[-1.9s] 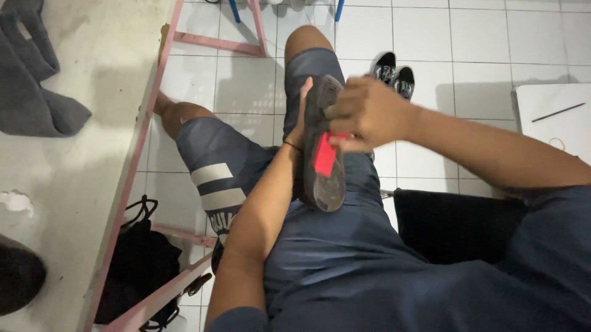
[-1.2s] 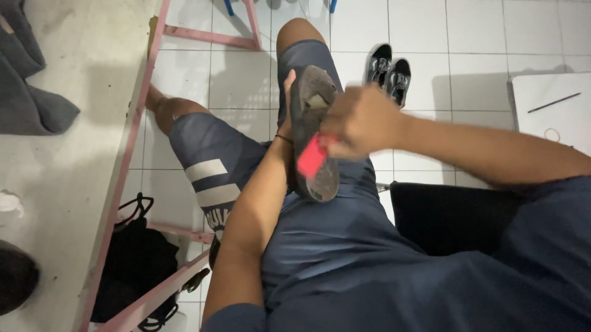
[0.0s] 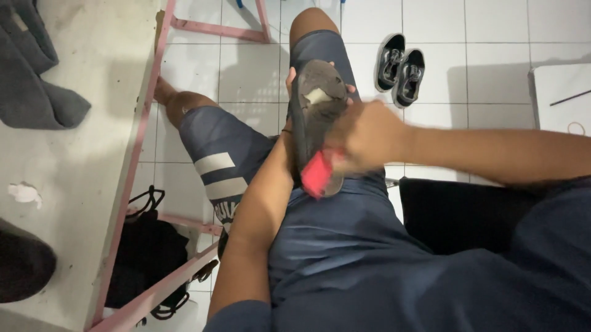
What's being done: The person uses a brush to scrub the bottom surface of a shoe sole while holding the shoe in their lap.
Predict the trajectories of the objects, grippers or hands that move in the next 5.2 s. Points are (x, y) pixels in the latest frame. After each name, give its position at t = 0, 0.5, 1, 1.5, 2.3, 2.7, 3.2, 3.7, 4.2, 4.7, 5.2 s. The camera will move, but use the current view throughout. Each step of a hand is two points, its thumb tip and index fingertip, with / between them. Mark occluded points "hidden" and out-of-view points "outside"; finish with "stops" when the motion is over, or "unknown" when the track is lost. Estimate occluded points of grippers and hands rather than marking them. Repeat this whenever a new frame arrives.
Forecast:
red scrub brush: (319, 170) (321, 135) (343, 166) (337, 133) (346, 139) (355, 96) (343, 135) (343, 131) (350, 119) (348, 135) (347, 140)
left hand: (293, 68)/(333, 63) (287, 66)/(331, 58) (290, 67)/(333, 56) (284, 77)/(327, 62) (283, 69)/(316, 42) (280, 74)/(306, 34) (281, 71)/(305, 35) (280, 82)/(298, 38) (288, 84)/(300, 41) (294, 79)/(299, 41) (294, 79)/(301, 42)
right hand: (329, 149)/(340, 146) (324, 119)/(350, 119) (340, 152)/(358, 148) (343, 129)/(364, 118) (348, 127)/(372, 125) (357, 82)/(378, 84) (343, 126)/(362, 124) (346, 116)/(364, 122) (349, 108)/(364, 109) (345, 121)/(366, 119) (346, 130)/(365, 124)

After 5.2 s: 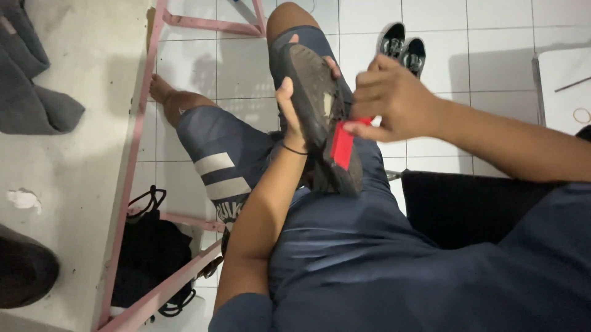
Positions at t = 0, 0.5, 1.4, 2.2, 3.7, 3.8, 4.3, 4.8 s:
dark shoe with worn sole: (321, 120) (318, 120) (329, 123) (325, 117) (338, 107) (343, 108) (353, 102) (355, 103)
red scrub brush: (345, 140) (351, 107) (380, 59) (372, 82) (334, 115) (351, 62) (370, 35) (377, 23)
left hand: (289, 79)/(295, 41) (279, 85)/(296, 36) (293, 95)/(316, 24) (311, 122)/(294, 25) (340, 32)/(375, 14) (338, 30)/(367, 25) (333, 24)/(391, 37) (341, 27)/(396, 35)
right hand: (344, 129)/(363, 123) (355, 93)/(376, 98) (386, 41)/(402, 45) (377, 65)/(387, 78) (337, 90)/(370, 94) (359, 41)/(385, 45) (377, 24)/(392, 39) (389, 12)/(410, 24)

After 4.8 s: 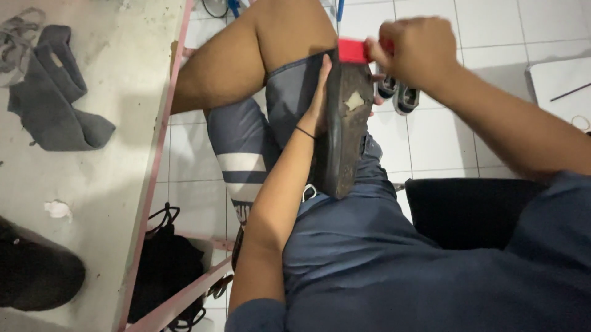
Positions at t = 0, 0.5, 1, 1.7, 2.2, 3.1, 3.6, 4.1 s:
red scrub brush: (358, 51) (357, 59) (350, 77) (361, 65) (361, 69) (365, 62) (374, 43) (382, 53)
left hand: (326, 55)/(377, 61) (321, 54)/(378, 70) (312, 53)/(371, 72) (323, 55)/(375, 69) (323, 55)/(377, 73) (332, 57)/(379, 63) (335, 61)/(386, 78) (340, 70)/(388, 86)
right hand: (369, 42)/(389, 50) (366, 50)/(384, 66) (358, 69)/(375, 75) (374, 55)/(388, 66) (370, 55)/(385, 66) (374, 51)/(391, 70) (386, 31)/(394, 50) (392, 40)/(391, 50)

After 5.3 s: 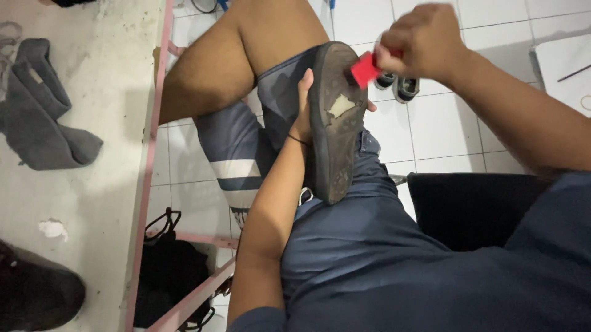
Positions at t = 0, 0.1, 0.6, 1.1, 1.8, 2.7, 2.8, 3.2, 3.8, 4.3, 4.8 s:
red scrub brush: (368, 67) (371, 74) (375, 84) (352, 102) (355, 93) (365, 94) (374, 96) (371, 93) (366, 82) (349, 82) (346, 75)
left hand: (309, 69)/(365, 71) (307, 69)/(365, 58) (297, 72)/(362, 52) (305, 69)/(367, 83) (304, 68)/(361, 81) (308, 69)/(358, 73) (306, 69)/(361, 76) (306, 69)/(363, 78) (308, 71)/(350, 74) (298, 87)/(280, 68) (331, 90)/(310, 73)
right hand: (380, 44)/(400, 56) (374, 54)/(390, 58) (372, 68)/(401, 63) (351, 85)/(380, 82) (359, 68)/(389, 78) (365, 76)/(389, 78) (374, 79)/(386, 81) (370, 87)/(391, 95) (379, 89)/(384, 77) (357, 94)/(362, 84) (346, 91)/(358, 99)

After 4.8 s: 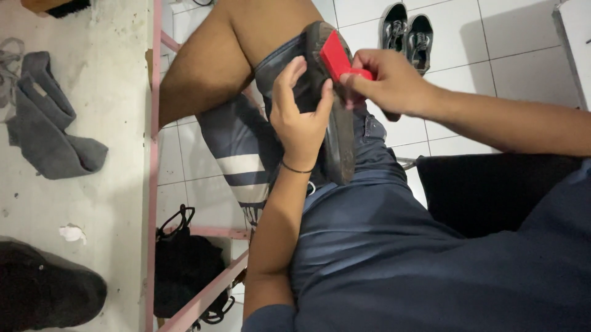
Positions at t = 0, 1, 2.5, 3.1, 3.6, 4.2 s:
red scrub brush: (341, 61) (343, 64) (340, 77) (336, 84) (341, 76) (341, 76)
left hand: (325, 79)/(300, 62) (328, 85)/(310, 57) (314, 84)/(313, 81) (309, 85)/(307, 89) (295, 86)/(301, 91) (319, 85)/(306, 69)
right hand: (343, 78)/(356, 86) (339, 80)/(370, 100) (338, 92)/(371, 105) (338, 98)/(359, 105) (339, 92)/(362, 105) (340, 92)/(362, 103)

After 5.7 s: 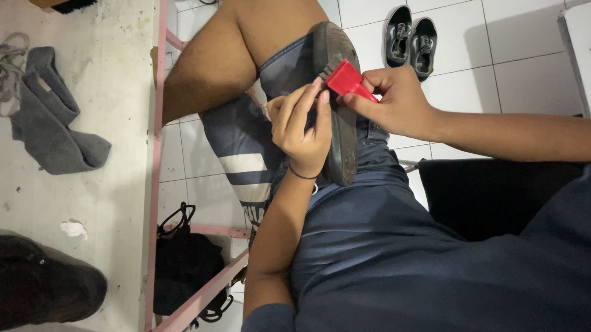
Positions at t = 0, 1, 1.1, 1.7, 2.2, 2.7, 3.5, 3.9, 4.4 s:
red scrub brush: (349, 81) (347, 85) (347, 86) (345, 92) (346, 92) (345, 92) (346, 85) (348, 81) (348, 81)
left hand: (323, 90)/(317, 80) (323, 90)/(318, 84) (324, 91)/(319, 84) (317, 91)/(316, 94) (315, 96)/(315, 100) (316, 98)/(318, 99) (323, 94)/(324, 97) (325, 91)/(315, 83) (326, 89)/(327, 85)

